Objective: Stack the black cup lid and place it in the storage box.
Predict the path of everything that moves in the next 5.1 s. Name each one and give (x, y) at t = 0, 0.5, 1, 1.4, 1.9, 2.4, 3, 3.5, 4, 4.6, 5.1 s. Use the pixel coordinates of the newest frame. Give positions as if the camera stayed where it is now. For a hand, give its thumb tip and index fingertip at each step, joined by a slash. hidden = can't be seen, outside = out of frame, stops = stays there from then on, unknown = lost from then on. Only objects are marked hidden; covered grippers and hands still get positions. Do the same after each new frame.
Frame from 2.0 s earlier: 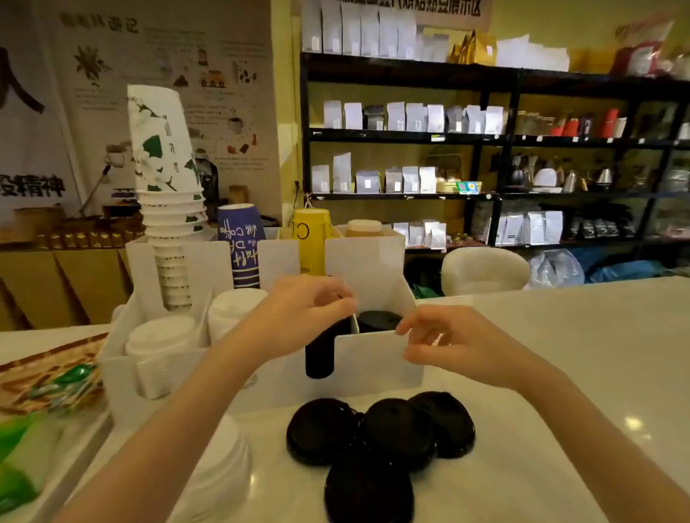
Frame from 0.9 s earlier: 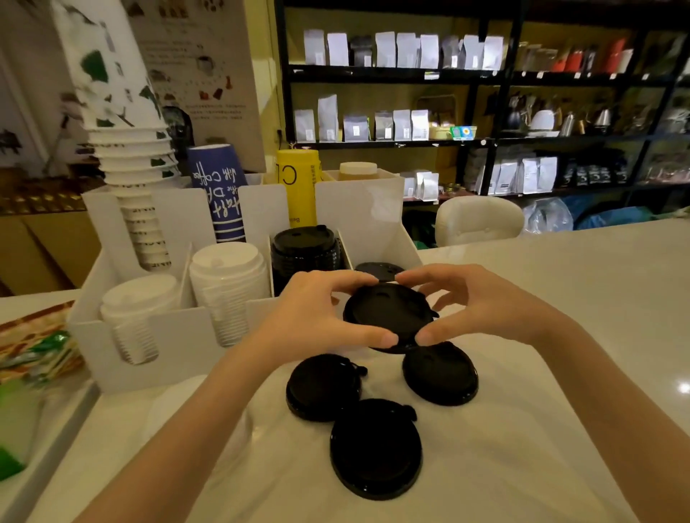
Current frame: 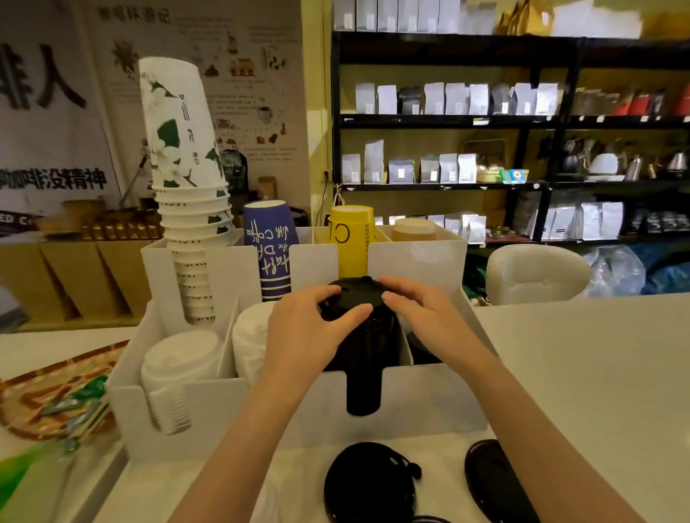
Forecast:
black cup lid: (498, 481) (498, 481) (498, 481) (498, 481) (508, 475) (507, 435) (392, 284) (357, 288) (355, 299) stops
black cup lid: (429, 520) (429, 520) (429, 520) (429, 520) (429, 520) (429, 520) (429, 520) (429, 520) (429, 520) (429, 520) outside
left hand: (369, 301)/(342, 275) (365, 308)/(352, 280) (364, 311)/(347, 279) (448, 346)/(437, 311) outside/(501, 456) (547, 495)/(512, 412) (387, 310)/(374, 262) (345, 301)/(341, 271) (347, 308)/(339, 282) (370, 306)/(368, 278) outside/(442, 493)
right hand: (383, 289)/(372, 270) (373, 296)/(370, 279) (396, 309)/(392, 277) (510, 393)/(495, 382) (535, 457)/(520, 438) (558, 413)/(518, 402) (435, 274)/(418, 254) (388, 290)/(373, 268) (390, 291)/(378, 272) (424, 353)/(410, 335) (466, 490)/(441, 484)

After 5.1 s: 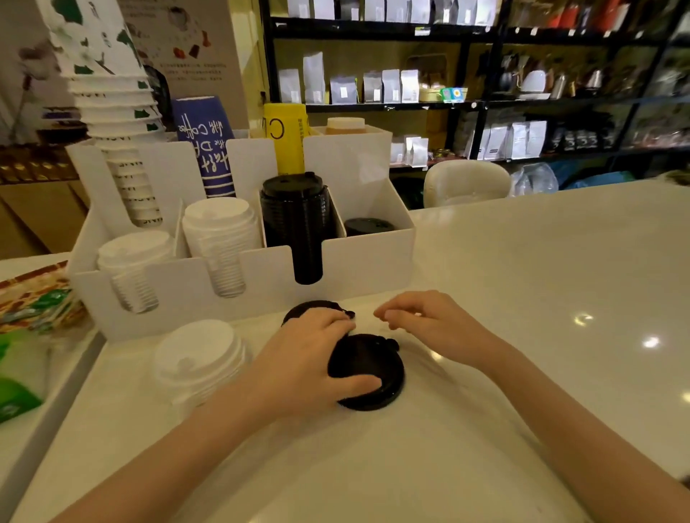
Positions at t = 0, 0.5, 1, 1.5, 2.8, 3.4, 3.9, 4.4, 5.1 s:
black cup lid: (365, 370) (370, 370) (363, 284) (323, 179) (295, 181) (293, 181) (293, 181) (293, 181) hidden
black cup lid: (313, 312) (313, 312) (313, 312) (313, 312) (313, 312) (313, 312) (315, 330) (318, 316) (294, 183)
left hand: (385, 377)/(367, 313) (397, 408)/(377, 327) (385, 309)/(362, 243) (343, 192)/(313, 142) (299, 193)/(291, 166) (288, 172)/(289, 150) (335, 343)/(307, 302) (330, 346)/(316, 310) (314, 203)/(292, 143)
right hand: (384, 308)/(368, 312) (385, 313)/(369, 332) (384, 229)/(366, 252) (346, 144)/(323, 150) (320, 170)/(309, 161) (339, 204)/(329, 189) (338, 303)/(329, 297) (345, 293)/(328, 291) (338, 167)/(316, 168)

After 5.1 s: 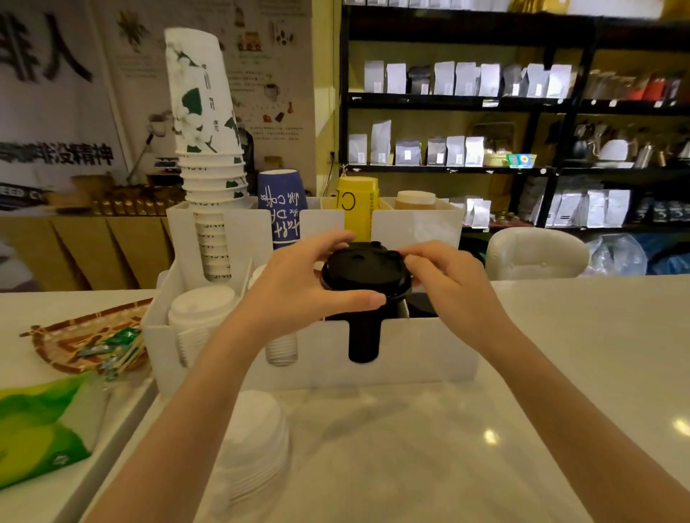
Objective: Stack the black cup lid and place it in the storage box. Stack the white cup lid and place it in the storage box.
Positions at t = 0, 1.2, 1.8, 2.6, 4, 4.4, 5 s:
black cup lid: (365, 272) (362, 247) (359, 248) stops
stack of white cup lids: (252, 440) (252, 440) (252, 440) (252, 440) (239, 408) (200, 298) (205, 280)
left hand: (385, 297)/(366, 226) (375, 260)/(356, 227) (369, 263)/(352, 230) (359, 255)/(346, 215) (249, 459)/(215, 359) (207, 334)/(179, 263) (209, 303)/(194, 258)
right hand: (410, 252)/(387, 250) (391, 234)/(370, 225) (389, 233)/(370, 229) (389, 220)/(380, 206) (264, 389)/(252, 377) (231, 263)/(220, 271) (209, 258)/(217, 253)

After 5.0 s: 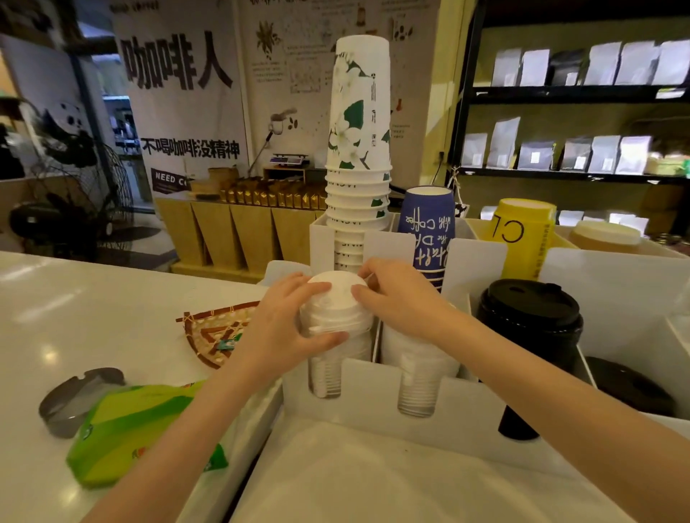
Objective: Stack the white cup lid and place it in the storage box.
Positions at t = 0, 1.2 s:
stack of white cup lids: (337, 302) (337, 320)
left hand: (346, 333)/(332, 281) (349, 349)/(331, 294)
right hand: (350, 284)/(354, 277) (350, 297)/(363, 303)

